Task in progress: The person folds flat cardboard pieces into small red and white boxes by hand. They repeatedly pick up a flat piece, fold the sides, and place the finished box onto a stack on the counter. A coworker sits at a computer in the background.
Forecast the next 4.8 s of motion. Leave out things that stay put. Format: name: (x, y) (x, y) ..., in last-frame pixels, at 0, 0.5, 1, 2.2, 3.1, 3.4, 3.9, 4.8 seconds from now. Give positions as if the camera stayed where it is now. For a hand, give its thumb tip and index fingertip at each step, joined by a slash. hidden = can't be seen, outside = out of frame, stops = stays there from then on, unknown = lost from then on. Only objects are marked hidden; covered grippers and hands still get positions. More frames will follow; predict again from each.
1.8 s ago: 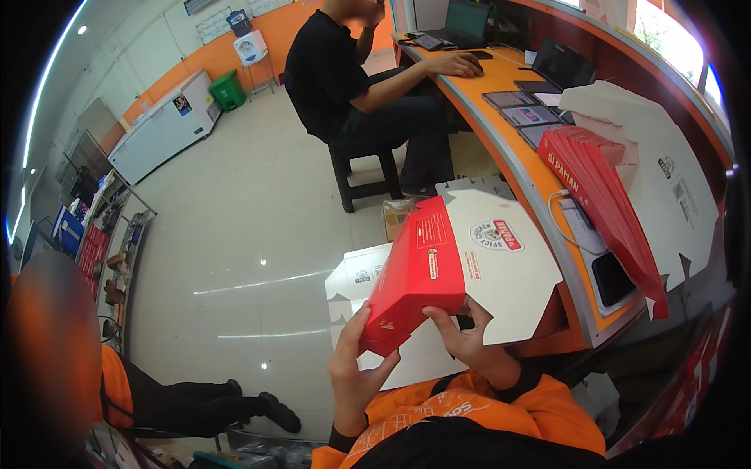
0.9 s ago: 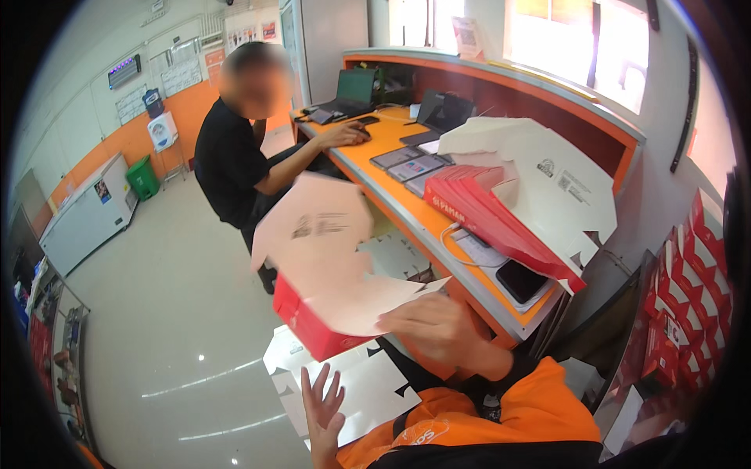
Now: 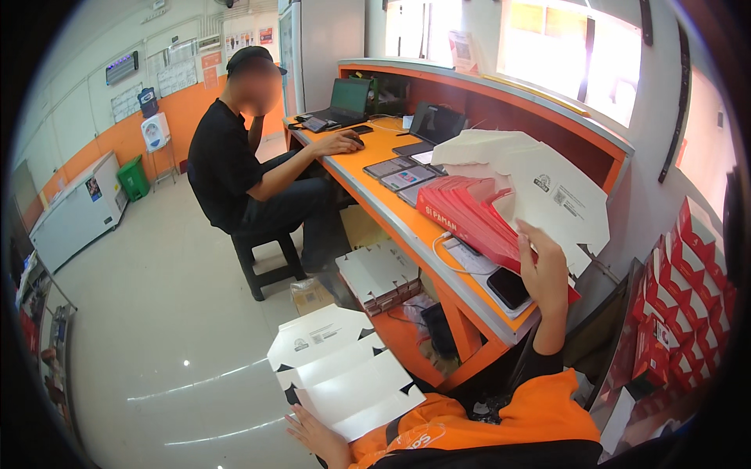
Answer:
red and white cardboard box: (343, 373) (360, 356) (358, 355) (355, 322) (431, 202) (509, 161) (570, 209) (544, 228)
left hand: (320, 425)/(299, 408) (354, 422)/(341, 397) (336, 427)/(306, 400) (337, 388)/(298, 358) (387, 277)/(359, 231) (447, 185)/(407, 132) (528, 197)/(516, 191) (458, 166)/(437, 167)
right hand: (527, 242)/(525, 226) (348, 400)/(357, 390) (345, 361)/(339, 363) (353, 359)/(335, 346) (421, 259)/(436, 220) (458, 266)/(493, 209) (592, 271)/(593, 257) (577, 300)/(559, 313)

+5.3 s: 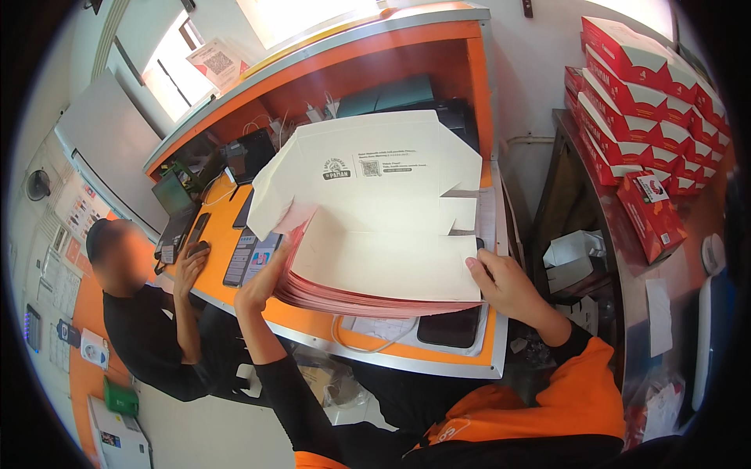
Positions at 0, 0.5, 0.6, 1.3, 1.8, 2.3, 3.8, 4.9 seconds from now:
stack of nested red and white boxes: (370, 229) (368, 231) (363, 232) (375, 229) (375, 229) (375, 229) (336, 216) (344, 214)
left hand: (281, 239)/(286, 248) (291, 249)/(294, 255) (288, 249)/(294, 254) (264, 352)/(239, 327) (367, 453)/(351, 445) (313, 429)/(302, 421) (281, 260)/(284, 265) (278, 254)/(284, 257)
right hand: (470, 263)/(485, 276) (457, 264)/(474, 277) (453, 264)/(471, 277) (412, 404)/(425, 384) (352, 400)/(344, 385) (425, 396)/(428, 371) (441, 341)/(465, 295) (425, 241)/(387, 244)

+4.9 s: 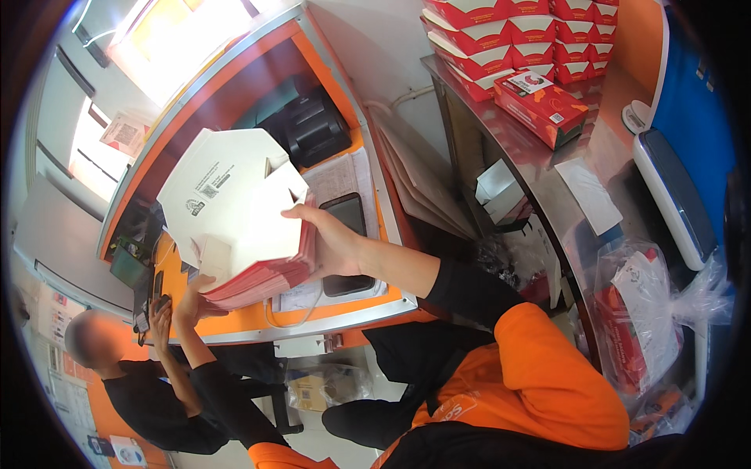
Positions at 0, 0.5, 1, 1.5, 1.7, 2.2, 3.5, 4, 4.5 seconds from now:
stack of nested red and white boxes: (241, 223) (222, 247) (203, 342) (324, 460) (389, 452) (391, 439) (402, 425) (410, 419) (429, 388)
left hand: (208, 278)/(218, 282) (188, 299)/(188, 289) (170, 368)/(168, 353) (316, 434)/(308, 421) (366, 442)/(359, 432) (378, 451)/(371, 444) (374, 467)/(362, 461) (382, 465)/(366, 459) (399, 441)/(368, 433)
right hand: (283, 213)/(275, 232) (279, 278)/(268, 264) (262, 363)/(241, 325) (352, 464)/(331, 456) (404, 439)/(390, 437) (420, 417)/(410, 417) (406, 391)/(411, 404) (412, 390)/(418, 393) (451, 367)/(443, 360)

